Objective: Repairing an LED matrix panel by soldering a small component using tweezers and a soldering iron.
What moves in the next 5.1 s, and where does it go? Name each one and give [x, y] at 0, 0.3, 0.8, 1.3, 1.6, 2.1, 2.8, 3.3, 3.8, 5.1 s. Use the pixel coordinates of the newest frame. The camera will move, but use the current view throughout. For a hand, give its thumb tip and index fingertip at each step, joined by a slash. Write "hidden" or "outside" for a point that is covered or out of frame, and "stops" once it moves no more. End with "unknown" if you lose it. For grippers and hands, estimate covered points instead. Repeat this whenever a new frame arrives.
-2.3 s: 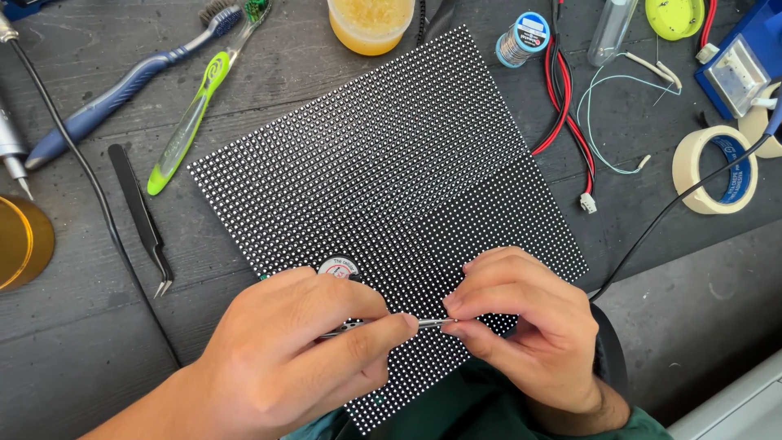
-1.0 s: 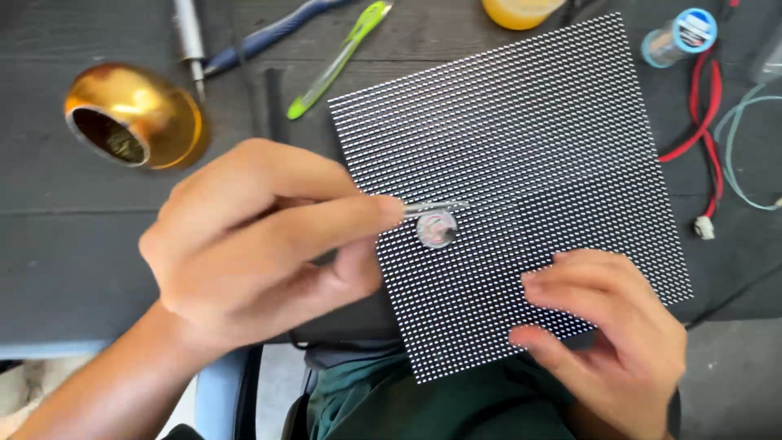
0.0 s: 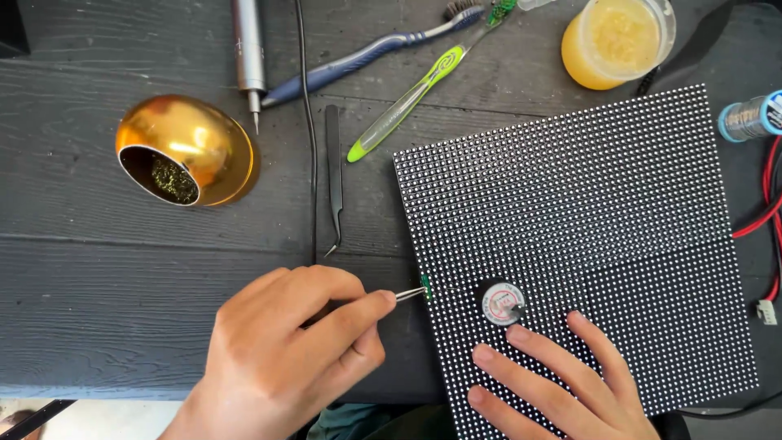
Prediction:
silver perforated tweezers: [389, 299] [392, 297] [391, 296] [391, 295] [387, 295] [331, 241] hidden hidden [275, 243] [275, 243]
black curved tweezers: [335, 181] [335, 181] [335, 181] [335, 181] [335, 181] [335, 181] [343, 175] [348, 170] [482, 331] [368, 242]
yellow and blue soldering iron: outside outside outside outside outside outside outside outside outside [564, 378]
left hand: [362, 297]/[384, 302] [359, 294]/[386, 300] [363, 291]/[385, 298] [365, 295]/[385, 295] [353, 290]/[379, 296] [338, 268]/[330, 274] [411, 219]/[375, 223] [355, 175]/[349, 112] [487, 355]/[478, 304] [395, 265]/[414, 248]
right hand: [485, 388]/[465, 386] [480, 385]/[464, 380] [483, 386]/[466, 380] [479, 386]/[466, 381] [479, 386]/[467, 381] outside/[498, 422] outside outside outside outside/[575, 419]

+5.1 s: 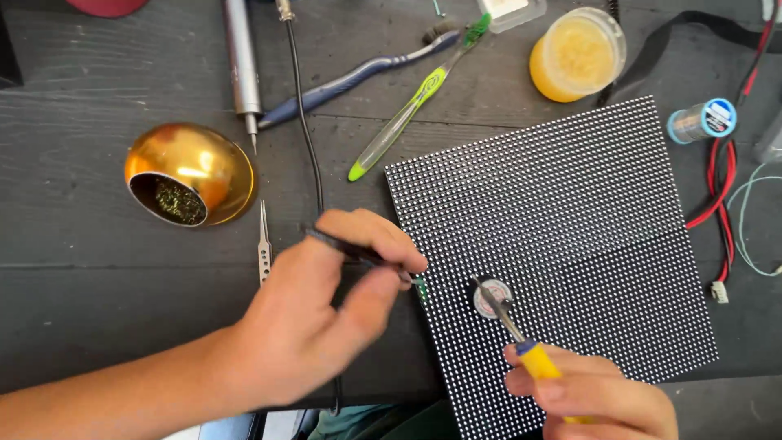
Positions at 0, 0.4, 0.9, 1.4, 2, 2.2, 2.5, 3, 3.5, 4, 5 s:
black curved tweezers: [360, 253] [351, 275] [344, 278] [352, 286] [367, 281] [355, 273] [357, 267] [370, 284] [403, 255] [410, 254] [414, 250]
yellow and blue soldering iron: [541, 364] [598, 288] [553, 290] [578, 338] [613, 337] [601, 330] [602, 356] [554, 342] [535, 392] [522, 389] [516, 387]
small copper wire spool: [491, 298] [491, 298] [483, 343] [479, 356] stops
left hand: [386, 272]/[402, 257] [396, 284]/[405, 268] [391, 287]/[399, 269] [399, 289]/[410, 276] [407, 294]/[419, 271] [401, 289]/[413, 262] [399, 275]/[412, 252] [412, 284]/[413, 266] [422, 297]/[415, 284] [429, 286]/[414, 289] [429, 283]/[413, 290]
right hand: [566, 434]/[550, 398] [505, 338]/[513, 302] [455, 356]/[477, 314] [542, 388]/[517, 365] [608, 422]/[594, 412] [600, 396]/[627, 410] outside/[594, 391] [526, 375]/[527, 357] [574, 378]/[537, 368] [560, 383]/[526, 373] [559, 380]/[523, 372]

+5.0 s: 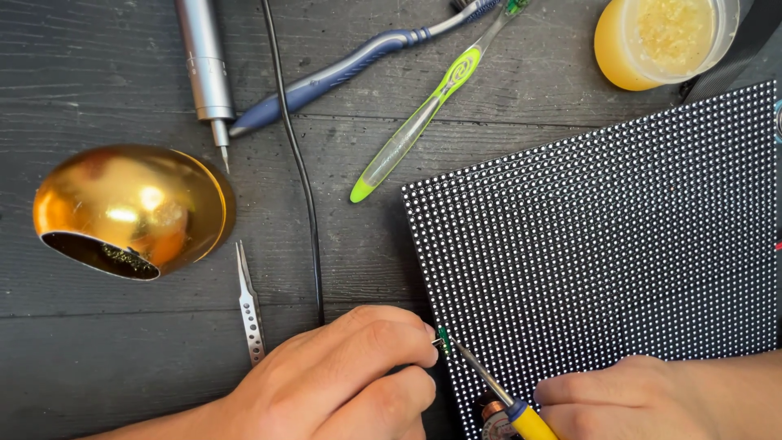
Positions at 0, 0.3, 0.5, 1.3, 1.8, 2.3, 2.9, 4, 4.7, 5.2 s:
left hand: [434, 387]/[412, 391] [434, 387]/[413, 390] [434, 386]/[413, 389] [434, 392]/[421, 389] [436, 401]/[426, 391] stops
right hand: outside/[544, 419] [590, 435]/[546, 419] [588, 437]/[546, 420] [584, 423]/[544, 420] [584, 427]/[540, 419] [582, 423]/[537, 421] [583, 433]/[529, 422] [589, 427]/[539, 417] [589, 416]/[538, 413] [585, 424]/[533, 421]

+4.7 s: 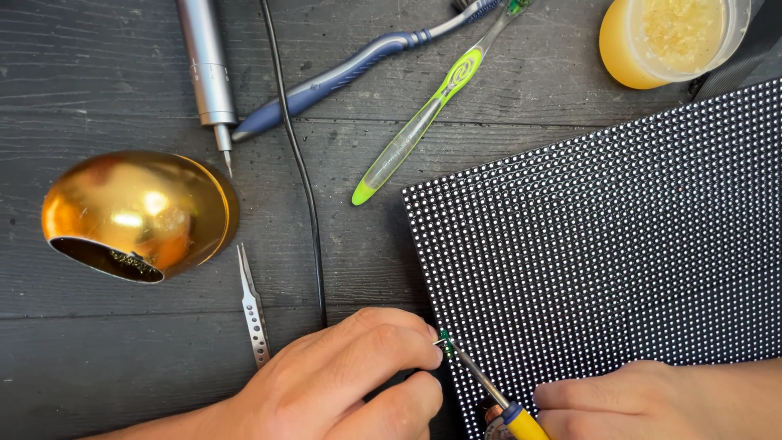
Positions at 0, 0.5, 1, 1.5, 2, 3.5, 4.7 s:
black curved tweezers: [417, 362] [416, 361] [417, 361] [416, 362] [415, 363] [405, 365] outside
yellow and blue soldering iron: [525, 425] [524, 425] [522, 425] [521, 425] [526, 425] [536, 426] outside
small copper wire spool: [501, 428] [501, 428] [501, 428] [501, 428] [501, 428] [501, 428] outside
black LED matrix panel: [612, 287] [612, 287] [612, 287] [612, 287] [612, 287] [612, 287] [654, 416]
left hand: [435, 398]/[421, 397] [437, 400]/[424, 396] [437, 403]/[425, 397] [434, 402]/[422, 396] [431, 404]/[418, 402] [426, 401]/[405, 397] outside
right hand: [595, 417]/[543, 415] [591, 426]/[538, 422] [589, 425]/[535, 423] [595, 408]/[541, 411] [595, 416]/[540, 409] [588, 438]/[555, 434] outside

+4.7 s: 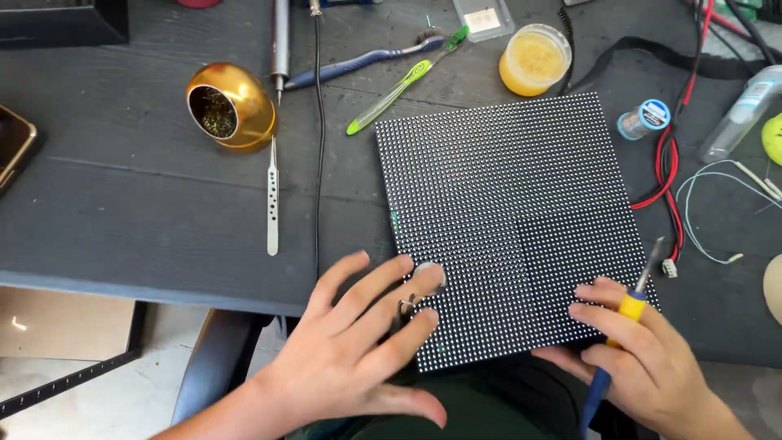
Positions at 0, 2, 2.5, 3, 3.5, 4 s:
black curved tweezers: [404, 313] [393, 322] [388, 326] [387, 339] outside outside
yellow and blue soldering iron: [624, 320] [735, 374] [718, 356] [620, 339] [510, 368] [542, 396]
small copper wire spool: [426, 275] [410, 265] [410, 276] [413, 289] [409, 306] [409, 306]
black LED matrix panel: [513, 222] [538, 219] [518, 220] [502, 229] [504, 259] [504, 259]
left hand: [453, 423]/[430, 315] [444, 383]/[391, 333] [401, 349]/[386, 339] [424, 383]/[393, 349] outside outside
right hand: [541, 357]/[595, 364] [656, 350]/[659, 339] [613, 354]/[646, 338] [532, 362]/[574, 364] [534, 403]/[487, 377] outside/[528, 392]

